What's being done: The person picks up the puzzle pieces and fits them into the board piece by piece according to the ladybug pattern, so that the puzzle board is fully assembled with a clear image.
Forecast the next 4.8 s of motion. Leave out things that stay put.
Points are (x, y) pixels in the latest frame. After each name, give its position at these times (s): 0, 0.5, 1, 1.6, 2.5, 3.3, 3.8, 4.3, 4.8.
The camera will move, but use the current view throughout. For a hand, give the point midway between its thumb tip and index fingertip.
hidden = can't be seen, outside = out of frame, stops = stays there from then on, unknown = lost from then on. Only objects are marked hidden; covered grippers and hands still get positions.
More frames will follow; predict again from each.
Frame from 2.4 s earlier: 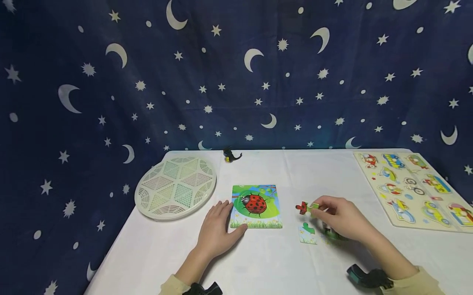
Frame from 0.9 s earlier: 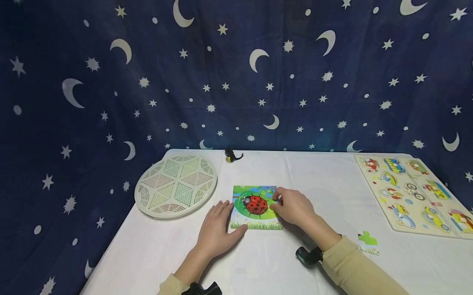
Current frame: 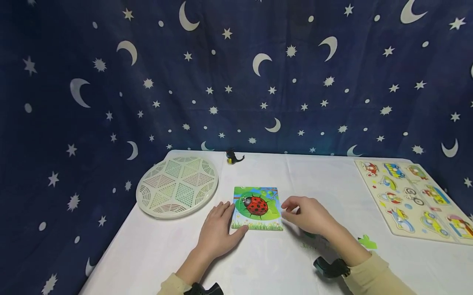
dark green and white corner puzzle piece: (307, 241) (308, 239) (309, 238) (302, 230) (257, 213) (241, 219) stops
right hand: (285, 216) (307, 243) (309, 242) (301, 230) (259, 214) (245, 214) (248, 216) (283, 225) (328, 240)

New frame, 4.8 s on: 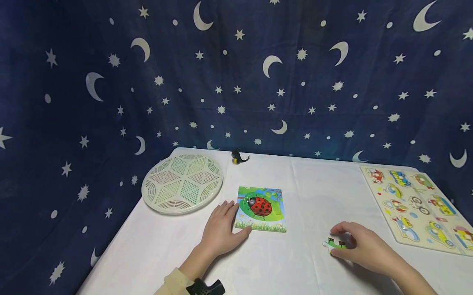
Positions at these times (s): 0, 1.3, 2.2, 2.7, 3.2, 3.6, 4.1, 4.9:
green edge puzzle piece with dark tabs: (336, 245) (316, 237) (271, 214) (260, 220) stops
right hand: (332, 244) (316, 241) (270, 220) (261, 220) (261, 224) (280, 234) (330, 244) (366, 255)

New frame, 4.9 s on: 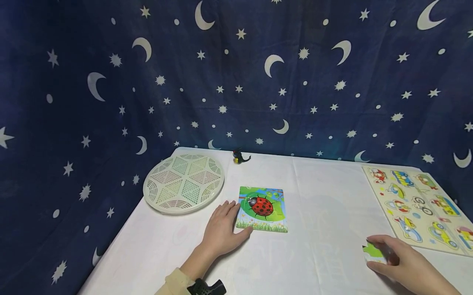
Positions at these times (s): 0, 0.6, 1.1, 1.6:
lime green corner puzzle piece: (374, 254) (374, 255) (335, 248) hidden
right hand: (368, 256) (367, 257) (336, 244) unknown

